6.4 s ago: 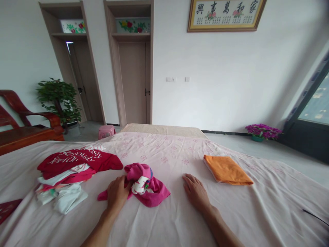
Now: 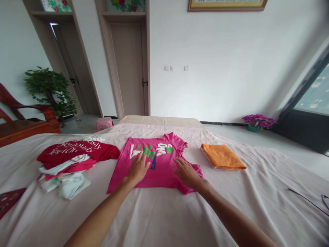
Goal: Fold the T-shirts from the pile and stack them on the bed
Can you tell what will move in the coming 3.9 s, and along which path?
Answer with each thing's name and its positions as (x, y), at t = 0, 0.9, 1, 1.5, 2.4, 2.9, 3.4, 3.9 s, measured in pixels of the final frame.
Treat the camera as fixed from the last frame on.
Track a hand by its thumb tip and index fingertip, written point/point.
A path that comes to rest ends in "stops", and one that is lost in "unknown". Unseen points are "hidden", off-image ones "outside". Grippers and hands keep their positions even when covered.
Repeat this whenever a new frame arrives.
left hand: (148, 163)/(146, 155) (111, 158)/(111, 153) (109, 156)/(110, 152) (126, 148)/(125, 149) (122, 147)/(122, 148) (146, 145)/(144, 142) (141, 142)/(138, 139) (135, 141)/(131, 138)

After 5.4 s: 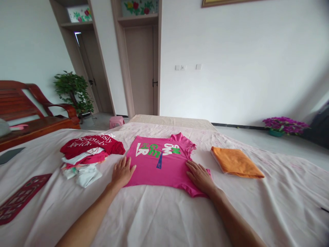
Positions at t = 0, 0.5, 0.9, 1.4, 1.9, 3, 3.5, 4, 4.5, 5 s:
left hand: (134, 167)/(130, 159) (147, 169)/(144, 159) (139, 172)/(138, 162) (138, 173)/(138, 162) (147, 176)/(152, 170) (179, 189)/(186, 185) (175, 192)/(180, 190) (151, 180)/(154, 168) (138, 186)/(144, 172) (118, 188)/(125, 182)
right hand: (188, 173)/(185, 164) (190, 175)/(187, 164) (210, 170)/(210, 166) (212, 174)/(212, 172) (219, 199)/(216, 201) (211, 181)/(206, 178) (211, 173)/(210, 171) (193, 182)/(191, 169) (195, 189)/(190, 174) (217, 203)/(204, 195)

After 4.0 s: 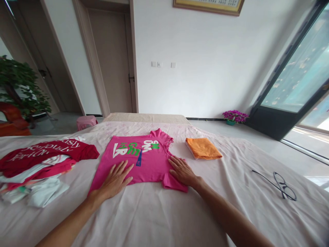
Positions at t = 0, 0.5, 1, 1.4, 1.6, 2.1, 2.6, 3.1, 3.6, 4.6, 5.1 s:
pink printed T-shirt: (139, 161) (139, 161) (139, 161) (139, 159) (138, 157) (139, 150) (140, 153) (141, 165) stops
left hand: (130, 178)/(133, 165) (117, 187)/(123, 172) (92, 195)/(101, 186) (96, 181)/(99, 178) (99, 165)/(99, 165) (106, 163)/(107, 157) (98, 171)/(104, 171) (101, 175)/(101, 171) (103, 169)/(104, 165) (127, 181)/(131, 167) (96, 188)/(109, 184)
right hand: (171, 171)/(169, 159) (172, 176)/(168, 164) (189, 183)/(180, 180) (181, 170)/(178, 173) (175, 153)/(172, 155) (174, 153)/(170, 151) (179, 156)/(178, 160) (185, 163)/(174, 157) (176, 149)/(174, 146) (164, 169)/(163, 157) (179, 174)/(172, 174)

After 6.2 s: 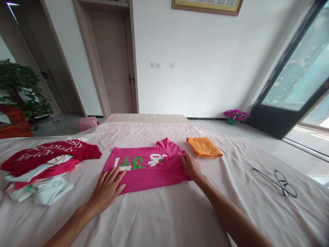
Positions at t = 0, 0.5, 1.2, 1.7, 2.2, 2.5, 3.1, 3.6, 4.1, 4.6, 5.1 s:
pink printed T-shirt: (144, 168) (144, 168) (145, 167) (145, 170) (145, 170) (146, 169) (145, 173) stops
left hand: (122, 185)/(126, 171) (121, 187)/(125, 173) (126, 187)/(130, 171) (116, 158)/(119, 154) (119, 150)/(115, 147) (118, 150)/(117, 150) (109, 163)/(110, 162) (102, 171)/(106, 169) (107, 174)/(111, 174) (111, 168)/(119, 168) (128, 171)/(129, 161)
right hand: (183, 157)/(183, 159) (187, 163)/(188, 162) (166, 172)/(162, 161) (173, 144)/(170, 142) (169, 145)/(168, 143) (173, 143)/(171, 142) (177, 158)/(174, 155) (186, 161)/(183, 161) (181, 164)/(177, 164) (185, 149)/(185, 151) (186, 153)/(185, 149)

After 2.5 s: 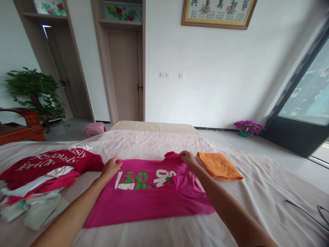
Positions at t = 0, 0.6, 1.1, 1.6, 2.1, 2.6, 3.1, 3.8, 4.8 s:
pink printed T-shirt: (150, 189) (150, 195) stops
left hand: (121, 163)/(120, 163) (110, 180)/(111, 178) (101, 189)/(106, 187) (107, 194)/(111, 195) (112, 186)/(120, 186) (131, 191)/(132, 178) (131, 190)/(132, 177) (154, 184)/(157, 176) (132, 189)/(136, 177)
right hand: (182, 159)/(180, 157) (188, 179)/(184, 175) (200, 185)/(195, 184) (194, 190)/(188, 188) (198, 169)/(197, 171) (198, 173)/(196, 168) (182, 198)/(180, 201) (179, 180)/(178, 169) (168, 193)/(168, 194)

